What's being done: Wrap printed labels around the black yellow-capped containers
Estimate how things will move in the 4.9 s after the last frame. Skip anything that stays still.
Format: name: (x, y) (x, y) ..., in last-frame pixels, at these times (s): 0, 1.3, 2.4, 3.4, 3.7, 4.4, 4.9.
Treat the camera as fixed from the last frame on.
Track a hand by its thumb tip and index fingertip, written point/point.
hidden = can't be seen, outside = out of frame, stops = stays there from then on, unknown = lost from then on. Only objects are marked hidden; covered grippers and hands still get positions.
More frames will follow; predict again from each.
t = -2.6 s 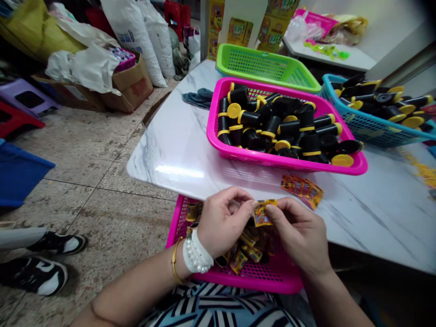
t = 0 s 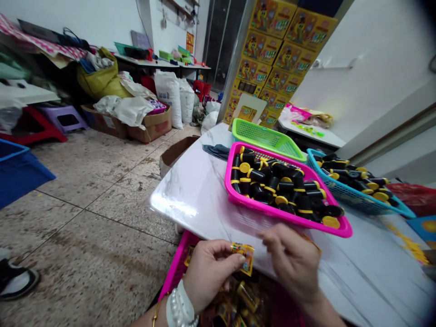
printed yellow sleeve label: (243, 257) (251, 238) (249, 264) (253, 276) (248, 281) (248, 288) (235, 284)
black yellow-capped container: hidden (267, 243) (253, 267) (254, 281) (248, 285) (248, 294) (235, 290)
left hand: (251, 256)/(247, 263) (254, 233)/(249, 239) (265, 283)/(262, 265) (256, 296)/(262, 291) (252, 278)/(247, 278) (251, 280)/(244, 293) (245, 287)/(234, 286)
right hand: (265, 233)/(260, 242) (264, 246)/(267, 233) unknown

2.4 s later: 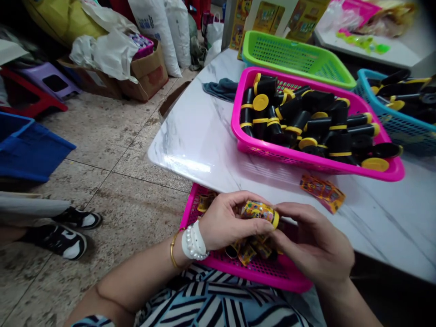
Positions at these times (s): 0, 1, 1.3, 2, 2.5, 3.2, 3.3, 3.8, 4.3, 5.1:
printed yellow sleeve label: (258, 212) (259, 222) (253, 225) (255, 231) (241, 227) hidden hidden hidden hidden hidden
black yellow-capped container: (262, 213) (263, 224) (256, 228) (256, 235) (242, 230) hidden hidden hidden hidden hidden
printed yellow sleeve label: hidden hidden hidden hidden hidden (315, 186) (303, 190) (296, 188) (284, 195) (264, 189)
left hand: (275, 228)/(273, 211) (264, 238)/(271, 233) (261, 223)/(254, 221) (259, 224)/(252, 232) (253, 228)/(242, 226) (286, 199)/(275, 197) (303, 194)/(288, 193) (300, 179)/(278, 196) (275, 197)/(277, 197) (268, 192)/(256, 192)

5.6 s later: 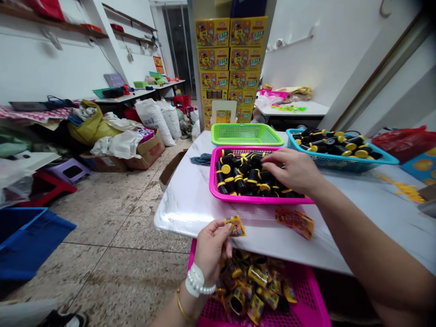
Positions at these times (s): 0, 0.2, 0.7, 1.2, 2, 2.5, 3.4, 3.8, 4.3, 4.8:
printed yellow sleeve label: (235, 226) (239, 220) (224, 215) (229, 220) (233, 230) (231, 248) (231, 256) (231, 255) (236, 265) (234, 287)
black yellow-capped container: hidden hidden (246, 206) (244, 218) (246, 231) (234, 249) (233, 257) (233, 256) (238, 266) (236, 288)
left hand: (235, 223)/(230, 227) (238, 216)/(234, 218) (221, 214)/(218, 218) (226, 217)/(226, 221) (226, 229)/(225, 223) (243, 251)/(241, 244) (233, 252)/(236, 253) (234, 253)/(236, 253) (236, 266)/(236, 255) (231, 261)/(237, 282)
right hand: (263, 165)/(260, 165) (229, 167)/(226, 162) (248, 204)/(245, 197) (244, 220)/(243, 212) (245, 240)/(245, 224) (243, 259)/(234, 240) (246, 272)/(235, 255) (241, 269)/(238, 247) (245, 280)/(238, 257) (242, 293)/(232, 276)

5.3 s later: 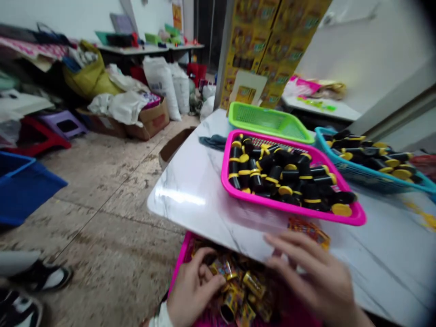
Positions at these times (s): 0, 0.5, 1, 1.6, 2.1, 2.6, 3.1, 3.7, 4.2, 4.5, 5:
black yellow-capped container: hidden (283, 170) (359, 277) (306, 283) (297, 272) (288, 270) (278, 273) (278, 254) (277, 240) (277, 233) (280, 243)
printed yellow sleeve label: hidden hidden (301, 226) (288, 271) (270, 268) (264, 261) (253, 258) (250, 265) (245, 251) (239, 252) (243, 247)
left hand: (227, 277)/(219, 261) (238, 276)/(239, 273) (294, 231)/(290, 235) (275, 288)/(295, 280) (264, 256)/(259, 264) (251, 267)/(258, 275) (249, 260)/(251, 262) (247, 267)/(248, 266) (247, 258)/(244, 254) (241, 250)/(238, 253) (243, 247)/(238, 251)
right hand: (270, 253)/(262, 234) (283, 180)/(277, 160) (367, 275)/(343, 256) (283, 278)/(277, 287) (271, 264)/(271, 275) (267, 254)/(266, 274) (257, 259)/(257, 273) (256, 263)/(255, 280) (250, 261)/(249, 268) (264, 239)/(264, 229) (275, 249)/(272, 228)

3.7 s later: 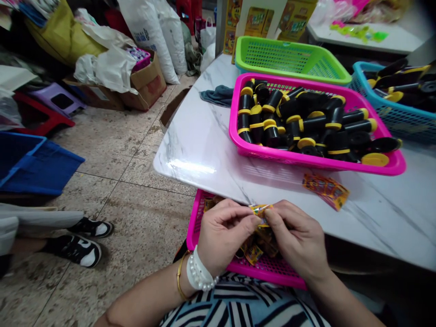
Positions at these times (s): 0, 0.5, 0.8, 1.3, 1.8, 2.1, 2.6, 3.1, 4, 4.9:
black yellow-capped container: (291, 204) (291, 193) (291, 186) (295, 194) (279, 203) (276, 203) (270, 213) (270, 211) (261, 228) (240, 216)
printed yellow sleeve label: (261, 214) (256, 203) (250, 204) (254, 199) (255, 203) (255, 202) (254, 211) (265, 209) (258, 227) (240, 216)
left hand: (259, 215)/(259, 215) (258, 209)/(255, 206) (252, 202)/(248, 206) (254, 199)/(249, 203) (255, 197)/(250, 202) (257, 197)/(253, 203) (262, 215)/(256, 199) (281, 216)/(276, 200) (271, 227)/(261, 227) (245, 221)/(235, 206)
right hand: (267, 213)/(266, 226) (261, 212)/(259, 217) (276, 193)/(276, 184) (289, 200)/(286, 181) (279, 205)/(272, 195) (271, 206)/(274, 194) (266, 223)/(269, 203) (279, 223)/(278, 204) (267, 238)/(264, 216) (324, 188)/(324, 183)

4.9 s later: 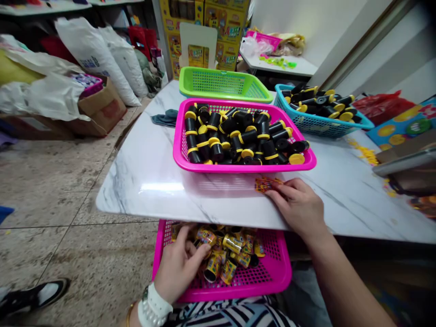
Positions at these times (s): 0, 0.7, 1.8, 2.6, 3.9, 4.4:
printed yellow sleeve label: (264, 184) (233, 229) (223, 221) (213, 225) (257, 190) (258, 194)
black yellow-capped container: hidden hidden hidden hidden (286, 209) (281, 200)
left hand: (209, 243)/(201, 228) (233, 215)/(229, 228) (218, 227)/(222, 230) (214, 229)/(216, 232) (260, 190)/(252, 190) (257, 188)/(251, 190)
right hand: (270, 192)/(270, 187) (236, 221)/(234, 212) (229, 227)/(232, 243) (219, 228)/(221, 245) (289, 211)/(285, 189) (285, 204)/(284, 193)

